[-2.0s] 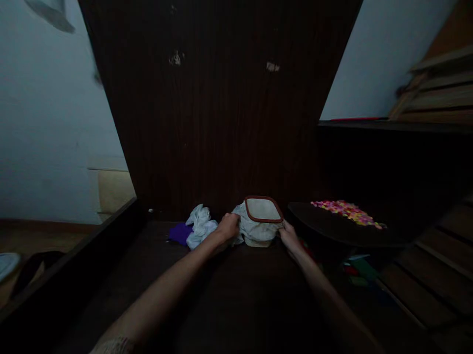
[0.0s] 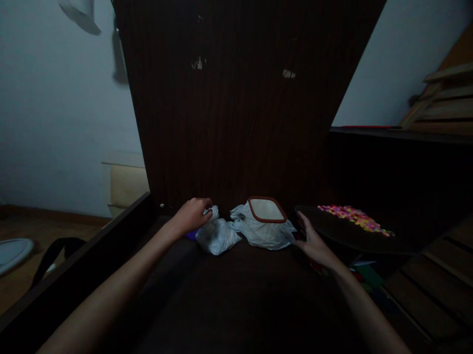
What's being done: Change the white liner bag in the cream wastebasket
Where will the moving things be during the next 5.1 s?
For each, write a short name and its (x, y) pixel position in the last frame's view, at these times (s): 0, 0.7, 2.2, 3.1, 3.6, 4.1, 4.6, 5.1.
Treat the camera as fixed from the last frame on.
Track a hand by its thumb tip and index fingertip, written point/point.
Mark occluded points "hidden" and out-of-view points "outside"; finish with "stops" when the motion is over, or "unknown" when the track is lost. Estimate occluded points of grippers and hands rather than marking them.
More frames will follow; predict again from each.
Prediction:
knotted white plastic bag: (216, 233) (225, 227) stops
left hand: (209, 213)/(212, 211) (221, 240)/(223, 229) (206, 297)/(217, 267) stops
right hand: (291, 238)/(295, 212) (260, 256)/(249, 239) (234, 293)/(225, 268) (233, 292)/(225, 268) unknown

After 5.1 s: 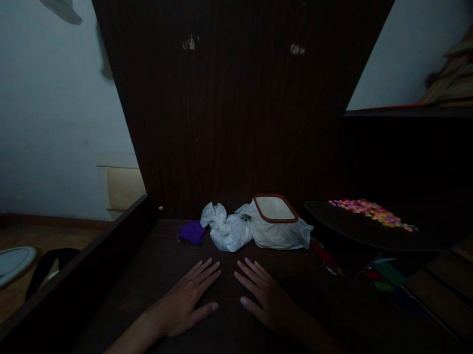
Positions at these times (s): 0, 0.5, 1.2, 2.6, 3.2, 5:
brown wastebasket rim ring: (276, 208) (276, 208) (276, 208) (276, 208) (275, 209) (226, 252)
white liner bag: (276, 229) (276, 229) (276, 229) (276, 229) (267, 228) hidden

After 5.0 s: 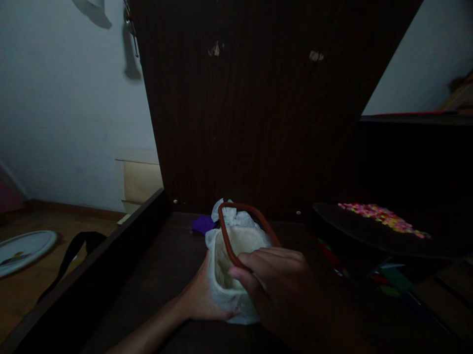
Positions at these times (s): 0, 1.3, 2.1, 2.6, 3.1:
brown wastebasket rim ring: (250, 237) (304, 219) (295, 249) stops
white liner bag: hidden (254, 278) (252, 280) (244, 279) (244, 277)
right hand: (238, 266)/(244, 287) (288, 242)/(284, 243) (287, 263)/(285, 267) (281, 292)/(269, 278) unknown

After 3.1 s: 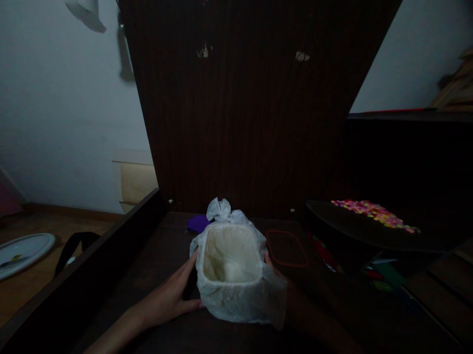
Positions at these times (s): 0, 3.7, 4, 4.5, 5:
white liner bag: (236, 273) (233, 256) (228, 243) (222, 233) (230, 229)
left hand: (200, 303)/(199, 249) (183, 246)/(180, 251) (170, 238)/(163, 245) (175, 234)/(178, 232) (189, 221)/(196, 227)

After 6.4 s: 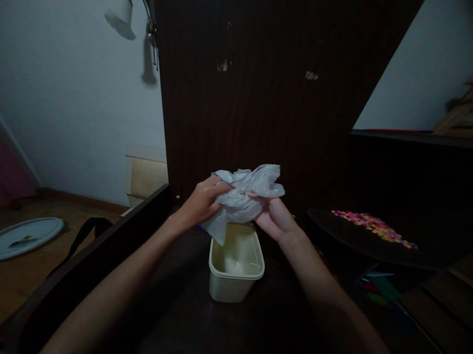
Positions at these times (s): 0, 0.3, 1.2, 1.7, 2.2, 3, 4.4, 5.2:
white liner bag: (240, 196) (194, 205) (167, 221) (173, 211) (173, 212) (168, 213) (177, 214) (177, 214)
left hand: (218, 199)/(236, 195) (185, 191)/(181, 197) (178, 222)/(182, 208) (183, 207)/(184, 208) (183, 210)/(183, 212) (197, 213)/(200, 212) (228, 211)/(229, 212) (232, 210)/(237, 208)
right hand: (249, 194)/(248, 184) (267, 199)/(265, 194) (280, 224)/(279, 223) (275, 230)/(275, 233) (257, 225)/(255, 226) (247, 221)/(246, 219) (234, 213)/(233, 209) (239, 212)/(240, 215)

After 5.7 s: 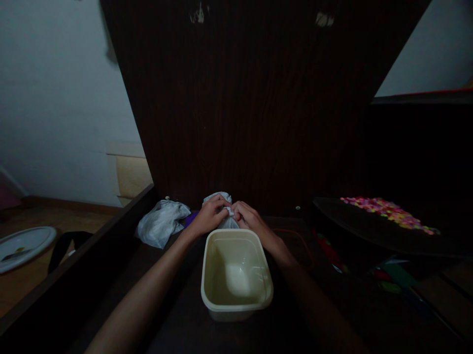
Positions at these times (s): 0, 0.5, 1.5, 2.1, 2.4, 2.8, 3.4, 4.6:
left hand: (228, 210)/(232, 212) (225, 209)/(228, 210) (227, 208)/(228, 211) (230, 207)/(229, 211) (231, 205)/(229, 211) (230, 204)/(228, 209) (229, 202)/(228, 207) (225, 199)/(225, 197)
right hand: (236, 215)/(239, 223) (236, 216)/(235, 219) (235, 212)/(236, 215) (234, 213)/(240, 216) (232, 215)/(240, 215) (236, 212)/(241, 217) (236, 214)/(242, 218) (243, 205)/(243, 210)

